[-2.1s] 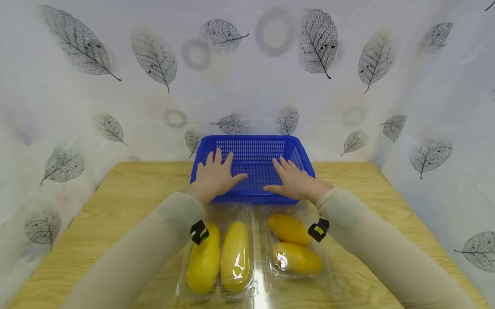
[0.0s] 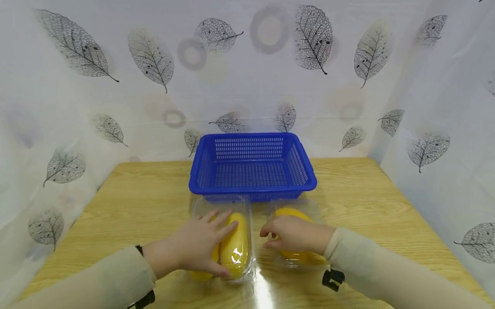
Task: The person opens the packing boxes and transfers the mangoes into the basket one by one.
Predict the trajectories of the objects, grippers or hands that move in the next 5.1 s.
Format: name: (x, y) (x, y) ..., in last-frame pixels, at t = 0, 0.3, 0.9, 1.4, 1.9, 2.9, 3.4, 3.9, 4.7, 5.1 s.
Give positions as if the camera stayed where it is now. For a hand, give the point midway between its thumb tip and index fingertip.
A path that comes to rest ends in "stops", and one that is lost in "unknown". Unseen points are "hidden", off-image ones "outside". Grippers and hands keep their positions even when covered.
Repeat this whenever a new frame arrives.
yellow mango: (203, 252) (203, 250) (203, 245) (199, 243) (196, 243) (199, 243) (202, 238) (199, 242) stops
left hand: (234, 247) (236, 251) (245, 271) (246, 270) (242, 265) (242, 271) (239, 267) (233, 279) (226, 289) (227, 292)
right hand: (262, 244) (254, 242) (251, 261) (252, 254) (250, 264) (250, 272) (253, 274) (255, 223) (249, 208) (251, 206)

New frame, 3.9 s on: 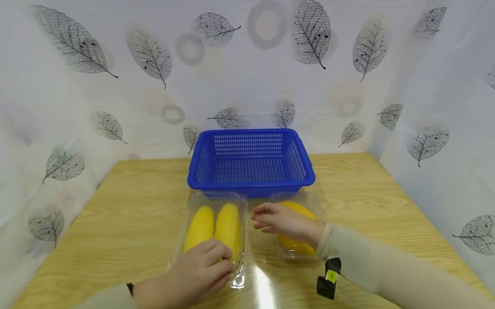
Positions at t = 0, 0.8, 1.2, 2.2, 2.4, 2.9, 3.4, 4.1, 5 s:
clear plastic clamshell box: (211, 238) (210, 241) (212, 239) (214, 238) (214, 238) (214, 238) (214, 239) (217, 239) (222, 239)
yellow mango: (199, 236) (196, 239) (199, 238) (197, 247) (197, 248) (197, 247) (199, 246) (202, 250) (212, 253)
left hand: (232, 272) (226, 282) (226, 284) (247, 203) (246, 202) (245, 201) (243, 202) (244, 197) (240, 193)
right hand: (254, 218) (248, 204) (251, 201) (251, 199) (251, 199) (249, 196) (248, 197) (246, 194) (243, 191)

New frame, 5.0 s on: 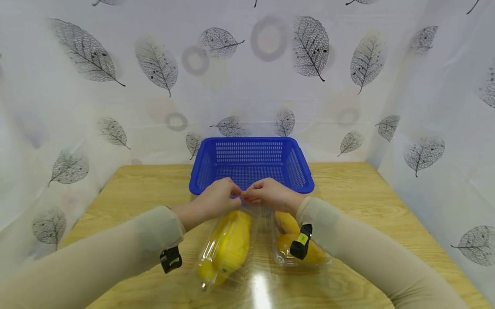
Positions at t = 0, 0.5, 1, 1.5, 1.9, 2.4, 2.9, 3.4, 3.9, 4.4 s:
clear plastic clamshell box: (223, 244) (222, 247) (218, 252) (222, 249) (215, 248) (210, 247) (209, 243) stops
yellow mango: (213, 257) (212, 260) (208, 259) (217, 252) (219, 250) (219, 242) stops
left hand: (241, 198) (241, 205) (229, 197) (203, 183) (162, 188) (146, 199) (148, 202) (151, 207) (172, 204) (208, 223)
right hand: (243, 196) (247, 200) (250, 203) (259, 203) (261, 202) (262, 207) (260, 207) (268, 198) (300, 173) (297, 177)

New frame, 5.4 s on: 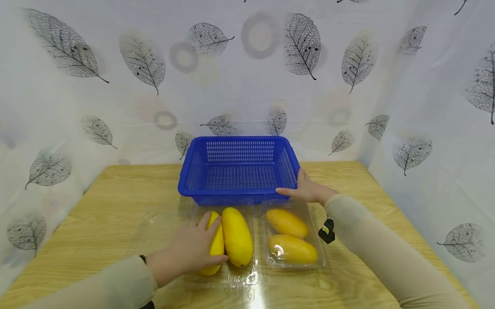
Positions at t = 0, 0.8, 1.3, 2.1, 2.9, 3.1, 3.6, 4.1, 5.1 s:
yellow mango: (212, 243) (212, 242) (211, 239) (209, 235) (208, 229) (208, 229) (208, 221) (210, 205) (213, 182)
left hand: (223, 237) (221, 235) (220, 232) (216, 229) (212, 229) (212, 228) (212, 225) (213, 207) (217, 174)

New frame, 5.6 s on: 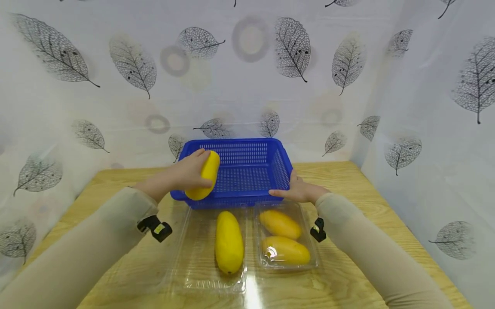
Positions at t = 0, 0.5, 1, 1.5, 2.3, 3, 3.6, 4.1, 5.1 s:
yellow mango: (203, 175) (203, 169) (203, 162) (202, 155) (203, 153) (198, 165) (201, 170) (200, 174) (201, 176)
left hand: (209, 166) (211, 159) (211, 153) (209, 147) (210, 145) (209, 161) (210, 166) (210, 169) (205, 170)

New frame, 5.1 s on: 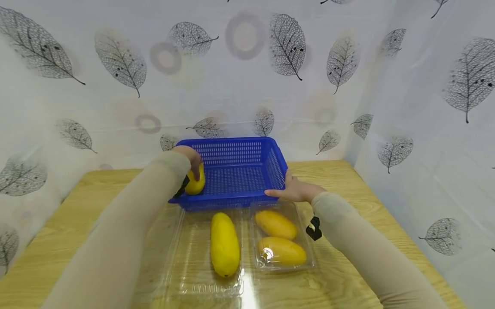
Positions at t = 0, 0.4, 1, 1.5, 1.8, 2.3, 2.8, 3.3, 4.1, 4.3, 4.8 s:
left hand: (199, 171) (198, 170) (202, 163) (201, 163) (201, 164) (200, 171) (198, 178) (200, 186) (218, 223) (221, 230) (232, 243)

